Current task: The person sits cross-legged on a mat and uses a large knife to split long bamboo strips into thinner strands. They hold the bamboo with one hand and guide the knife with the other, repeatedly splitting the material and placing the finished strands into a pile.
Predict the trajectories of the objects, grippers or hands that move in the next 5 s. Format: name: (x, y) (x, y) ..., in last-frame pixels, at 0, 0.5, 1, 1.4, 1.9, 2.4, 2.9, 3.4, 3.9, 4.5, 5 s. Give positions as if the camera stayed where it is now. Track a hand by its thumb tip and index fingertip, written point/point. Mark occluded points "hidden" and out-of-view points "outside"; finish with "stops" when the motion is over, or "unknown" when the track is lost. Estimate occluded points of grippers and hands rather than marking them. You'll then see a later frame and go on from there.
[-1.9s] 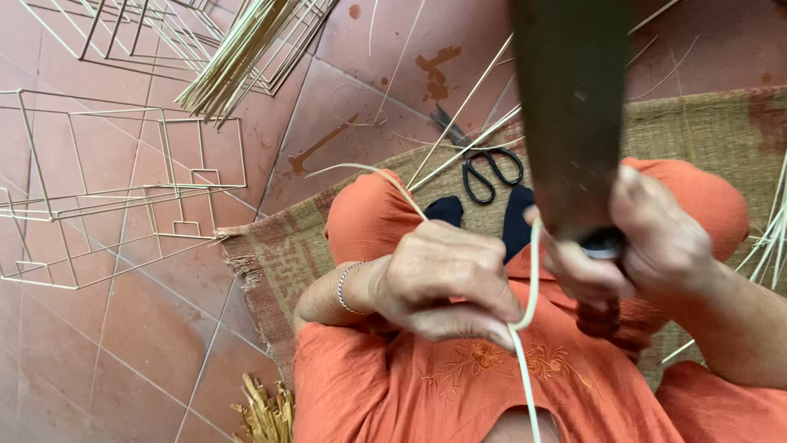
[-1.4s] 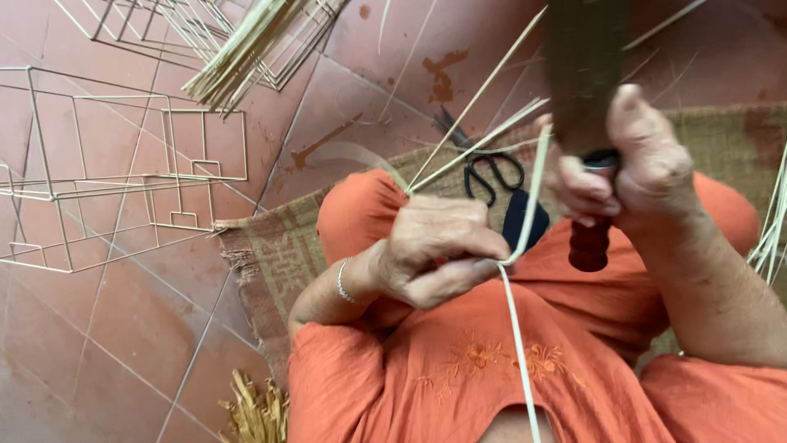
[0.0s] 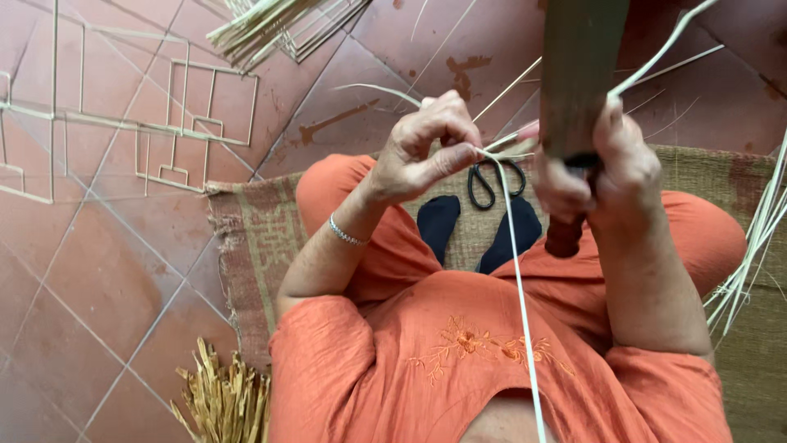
large knife with wooden handle: (578, 86) (510, 72) (518, 48) (555, 34) (561, 36) (560, 46) (548, 55) (567, 51) (595, 50) (540, 109) (529, 97)
long thin bamboo strip: (486, 154) (454, 151) (432, 131) (422, 119) (486, 78) (532, 65) (554, 65) (539, 62) (550, 61) (615, 8) outside
left hand: (480, 158)/(476, 156) (439, 135)/(444, 154) (423, 114)/(421, 139) (406, 111)/(415, 127) (454, 84)/(459, 78) (489, 86)/(492, 80) (494, 92)/(498, 88) (495, 87)/(500, 81) (500, 83)/(498, 81) (596, 25)/(586, 17) (610, 15)/(595, 23)
right hand: (619, 101)/(524, 142) (542, 60)/(488, 96) (540, 42)/(499, 68) (582, 29)/(534, 53) (593, 48)/(522, 53) (586, 59)/(522, 70) (576, 70)/(506, 81) (601, 56)/(532, 63) (633, 49)/(564, 56) (555, 81)/(528, 92) (526, 96)/(521, 100)

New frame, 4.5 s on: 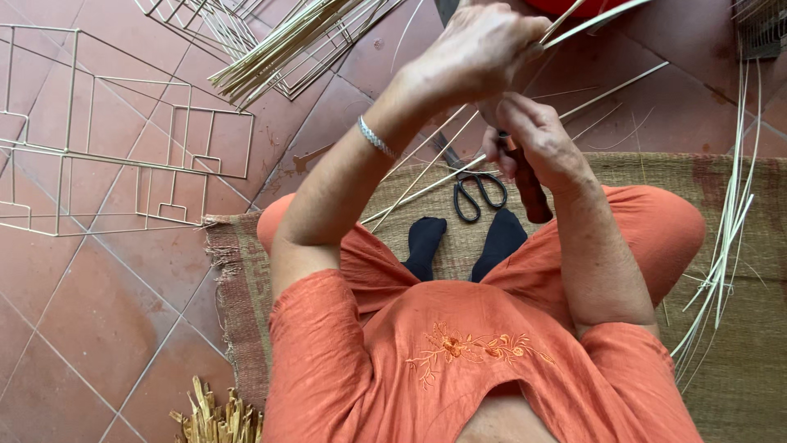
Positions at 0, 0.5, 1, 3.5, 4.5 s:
large knife with wooden handle: (498, 127) (487, 117) (452, 116) (452, 159) (503, 120)
left hand: (539, 52)/(530, 45) (548, 43)/(536, 51) (536, 39)/(527, 39) outside outside
right hand: (508, 102)/(486, 113) (485, 116)/(481, 120) (461, 131)/(455, 122) (462, 172)/(456, 161) (515, 128)/(503, 126)

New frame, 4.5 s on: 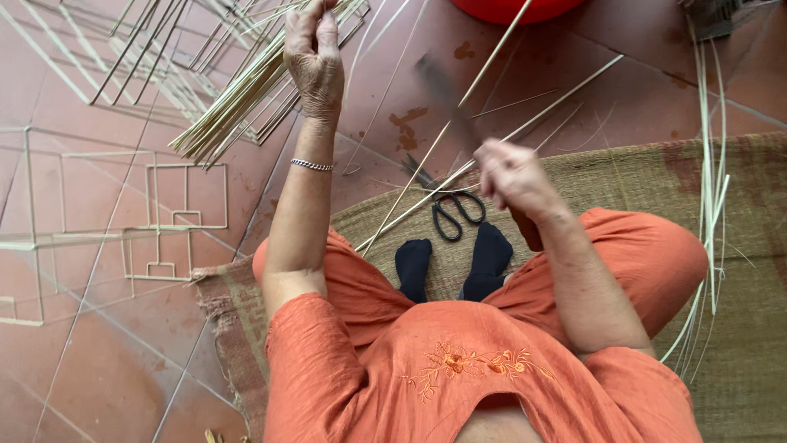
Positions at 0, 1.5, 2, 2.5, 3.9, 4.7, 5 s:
large knife with wooden handle: (473, 141) (525, 134) (525, 142) (526, 142) (523, 146) (514, 146) (506, 142)
left hand: (327, 14)/(334, 5) (481, 152)/(475, 144) (479, 161)/(479, 154) (480, 168)/(482, 158) (477, 173)/(476, 167) (482, 178)/(479, 171) (478, 173)/(477, 160)
right hand: (486, 149)/(475, 147) (555, 156)/(489, 142) (559, 179)/(490, 156) (560, 177)/(490, 159) (558, 177)/(488, 166) (546, 186)/(486, 173) (543, 185)/(499, 168)

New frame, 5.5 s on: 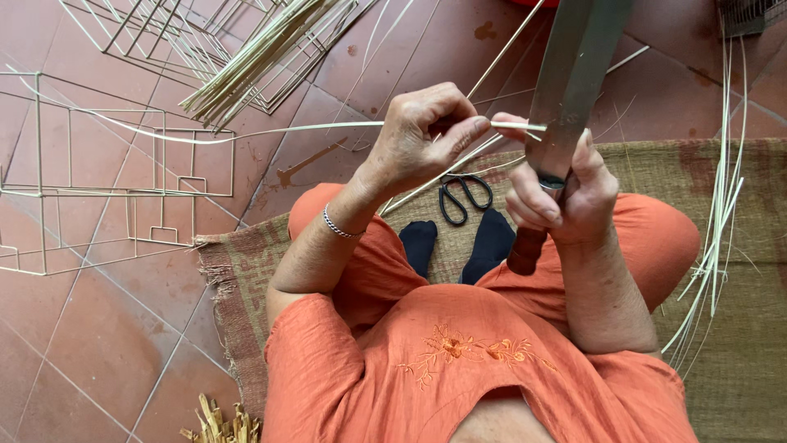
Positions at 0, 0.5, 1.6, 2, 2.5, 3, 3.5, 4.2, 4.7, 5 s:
large knife with wooden handle: (562, 111) (543, 109) (531, 99) (545, 99) (519, 94) (509, 95) (537, 97) (528, 93) (531, 92) (526, 95)
long thin bamboo strip with curled tip: (295, 128) (291, 128) (303, 146) (317, 147) (329, 136) (364, 142) (477, 112) (488, 112) (503, 111) (529, 108)
left hand: (484, 123)/(472, 126) (486, 129)/(477, 129) (489, 126)/(478, 130) (485, 122)/(474, 126) (479, 117)/(466, 119) (483, 113)/(467, 120) (469, 112)/(449, 122) (467, 115)/(453, 123) (464, 111)/(452, 116) (468, 116)/(453, 122)
right hand: (589, 128)/(500, 121) (569, 130)/(500, 124) (565, 135)/(499, 121) (572, 126)/(491, 122) (559, 124)/(490, 116) (540, 128)/(481, 129) (562, 117)/(491, 102) (546, 119)/(481, 107) (557, 114)/(490, 107) (552, 113)/(481, 106)

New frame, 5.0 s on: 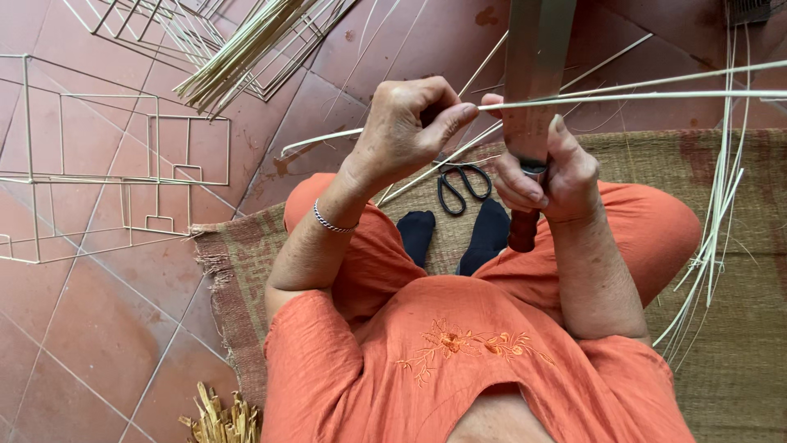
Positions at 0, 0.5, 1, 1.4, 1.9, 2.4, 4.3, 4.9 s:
large knife with wooden handle: (532, 89) (525, 87) (492, 89) (504, 87) (513, 85) (512, 86) (450, 150) (611, 102)
long thin bamboo strip with curled tip: (535, 102) (547, 99) (574, 106) (602, 99) (619, 83) (631, 88) hidden hidden
left hand: (473, 109)/(457, 115) (473, 107)/(458, 109) (471, 111)/(456, 114) (466, 111)/(454, 114) (462, 107)/(449, 115) (457, 104)/(449, 107) unknown
right hand: (559, 107)/(486, 99) (550, 113)/(485, 104) (524, 120)/(473, 132) (534, 115)/(476, 113) (531, 114)/(481, 121) (538, 107)/(479, 95) (458, 154)/(454, 144) (627, 110)/(601, 88)

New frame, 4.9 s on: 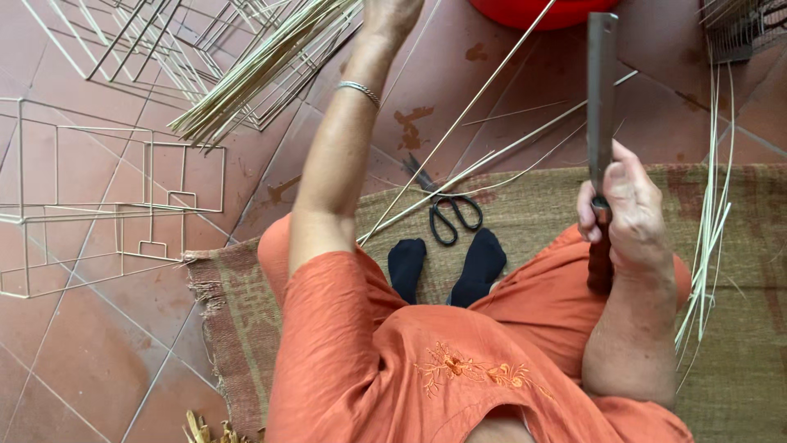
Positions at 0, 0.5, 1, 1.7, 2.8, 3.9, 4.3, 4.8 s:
large knife with wooden handle: (600, 154) (656, 145) (736, 170) (745, 174) (682, 147) (541, 168) (547, 171) (547, 173)
long straight bamboo strip: (510, 148) (510, 148) (536, 127) (578, 73) (398, 144) (304, 215) (308, 215) (312, 221)
right hand: (616, 165)/(591, 137) (684, 169)/(640, 156) outside/(720, 150) outside/(743, 136) (739, 154)/(646, 124) (571, 203)/(491, 179) (578, 221)/(494, 182) (571, 226)/(490, 183)

